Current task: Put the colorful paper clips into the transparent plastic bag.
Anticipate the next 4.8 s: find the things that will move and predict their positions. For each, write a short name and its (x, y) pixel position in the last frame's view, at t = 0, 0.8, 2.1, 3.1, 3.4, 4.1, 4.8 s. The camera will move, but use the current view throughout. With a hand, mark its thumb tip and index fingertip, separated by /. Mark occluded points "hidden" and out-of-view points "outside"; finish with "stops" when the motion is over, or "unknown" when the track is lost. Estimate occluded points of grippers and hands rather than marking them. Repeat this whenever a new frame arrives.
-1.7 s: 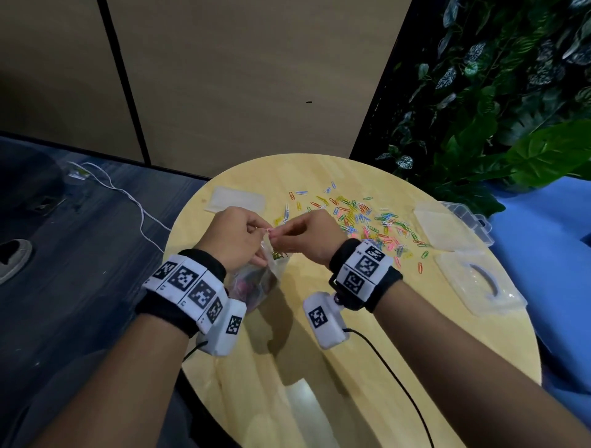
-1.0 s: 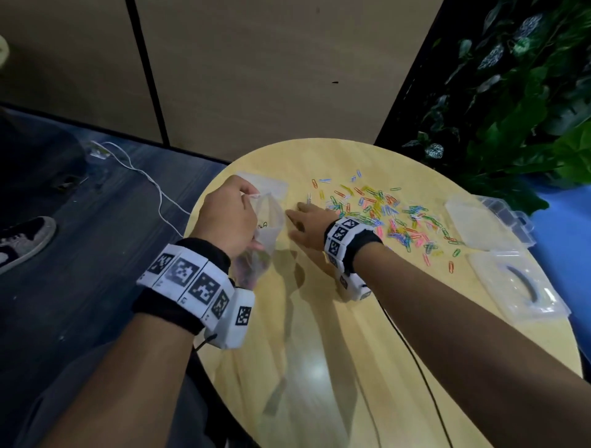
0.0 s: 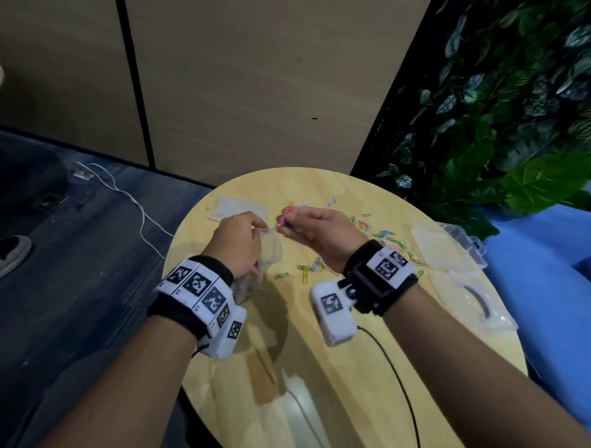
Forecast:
transparent plastic bag: (261, 261) (253, 259) (273, 263) (280, 264) (282, 266) (290, 273) (281, 284)
left hand: (256, 227)/(267, 231) (244, 223)/(257, 230) (268, 234)/(278, 239) (275, 235)/(285, 240) (280, 238)/(288, 245) (287, 245)/(298, 252) (290, 243)/(298, 249)
right hand: (290, 218)/(284, 217) (287, 236)/(275, 232) (323, 238)/(316, 235) (343, 244)/(323, 246) (331, 288)/(323, 267) (365, 295)/(373, 302) (305, 266)/(294, 268)

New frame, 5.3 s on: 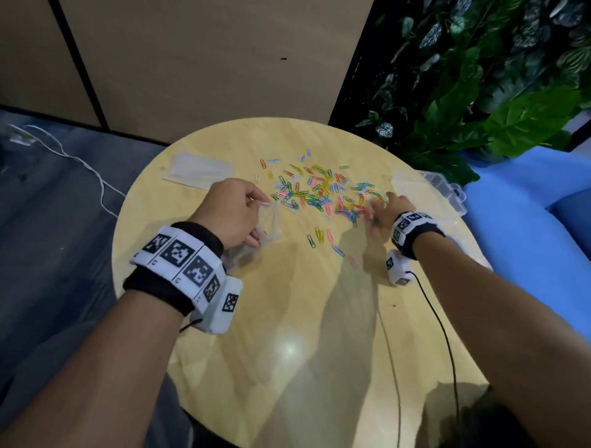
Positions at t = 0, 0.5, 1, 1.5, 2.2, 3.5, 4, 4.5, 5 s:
transparent plastic bag: (259, 233) (261, 234) (260, 236) (257, 245) (257, 246) (264, 237) (261, 239) (258, 249) (260, 234)
bunch of colorful paper clips: hidden hidden (364, 202) (273, 210) hidden hidden hidden hidden hidden
bunch of colorful paper clips: hidden hidden hidden hidden hidden (344, 217) (271, 224) hidden hidden
right hand: (376, 210)/(384, 200) (346, 213)/(359, 223) (365, 200)/(364, 197) (279, 206)/(269, 207) (278, 233)/(259, 230) (343, 221)/(345, 220) (279, 225)/(275, 226) (275, 228)/(264, 235) (326, 217)/(312, 206)

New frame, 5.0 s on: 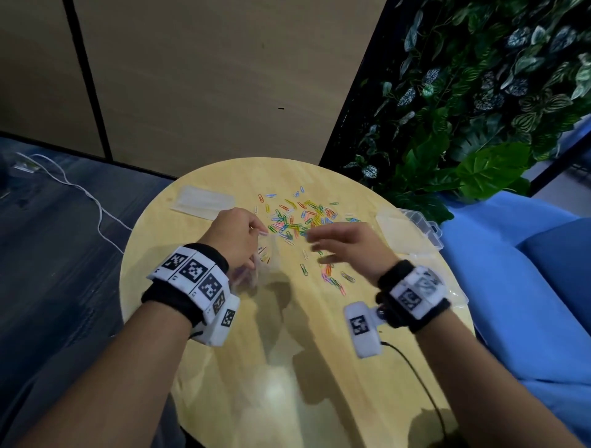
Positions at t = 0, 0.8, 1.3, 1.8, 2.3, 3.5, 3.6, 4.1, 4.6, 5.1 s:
bunch of colorful paper clips: hidden hidden hidden hidden hidden hidden (327, 232) (311, 218) hidden hidden
left hand: (256, 226)/(266, 236) (252, 229)/(263, 237) (256, 231)/(265, 240) (259, 231)/(266, 241) (265, 228)/(268, 236) (259, 221)/(266, 227) (258, 221)/(265, 228) (263, 223)/(269, 231) (258, 218)/(264, 224) (256, 221)/(261, 226)
right hand: (319, 246)/(307, 236) (305, 253)/(328, 241) (317, 251)/(318, 257) (315, 232)/(310, 230) (273, 247)/(261, 245) (333, 225)/(330, 231) (335, 230)/(331, 233) (317, 215)/(311, 210) (268, 242)/(263, 242) (304, 208)/(298, 206)

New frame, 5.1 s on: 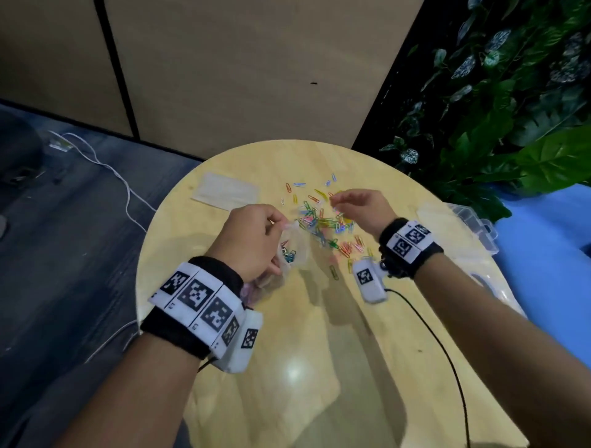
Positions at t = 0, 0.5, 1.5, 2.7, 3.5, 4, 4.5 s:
transparent plastic bag: (282, 259) (271, 259) (283, 261) (273, 255) (280, 257) (284, 259) (272, 270)
bunch of colorful paper clips: hidden hidden hidden hidden hidden (336, 209) (284, 247)
left hand: (283, 222)/(289, 227) (274, 217)/(283, 223) (286, 222)/(292, 229) (268, 214)/(277, 220) (277, 220)/(284, 228) (280, 225)/(288, 233) (274, 220)/(281, 227)
right hand: (337, 204)/(331, 201) (325, 180)/(330, 173) (353, 191)/(346, 191) (316, 185)/(309, 181) (324, 238)/(322, 241) (341, 207)/(337, 202) (294, 250)/(276, 239)

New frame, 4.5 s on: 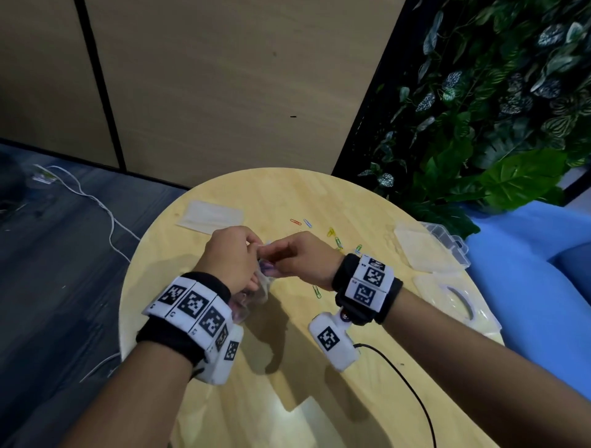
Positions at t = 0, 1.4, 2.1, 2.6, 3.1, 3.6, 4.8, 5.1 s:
transparent plastic bag: (255, 289) (262, 274) (265, 276) (259, 287) (264, 273) (269, 273) (265, 286) (267, 278)
left hand: (256, 241)/(263, 248) (262, 229)/(270, 235) (266, 235)/(273, 241) (264, 235)/(273, 238) (259, 233)/(269, 239) (266, 235)/(273, 243) stops
right hand: (276, 269)/(259, 259) (328, 263)/(323, 266) (300, 233)/(293, 227) (281, 259)/(268, 264) (325, 231)/(342, 225) (341, 267)/(340, 263) (277, 267)/(270, 264) (288, 262)/(272, 261)

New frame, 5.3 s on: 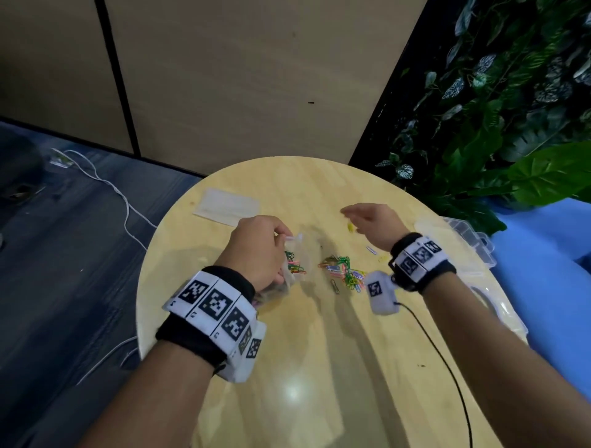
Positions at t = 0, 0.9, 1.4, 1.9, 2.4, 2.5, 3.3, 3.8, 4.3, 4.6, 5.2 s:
bunch of colorful paper clips: hidden hidden (310, 246) (296, 264) hidden hidden hidden hidden hidden hidden hidden
left hand: (282, 234)/(292, 239) (288, 241)/(300, 249) (288, 239)/(297, 245) (286, 236)/(294, 241) (274, 222)/(286, 231) (272, 219)/(284, 227) (277, 225)/(288, 232) (288, 234)/(298, 239) (285, 232)/(295, 237) stops
right hand: (351, 216)/(341, 213) (349, 272)/(345, 271) (316, 245)/(309, 239) (311, 266)/(291, 270) (367, 243)/(370, 237) (368, 252)/(376, 253) (356, 288)/(349, 286) (362, 267)/(361, 264) (313, 261)/(287, 254) (366, 256)/(356, 251) (383, 314)/(353, 283)

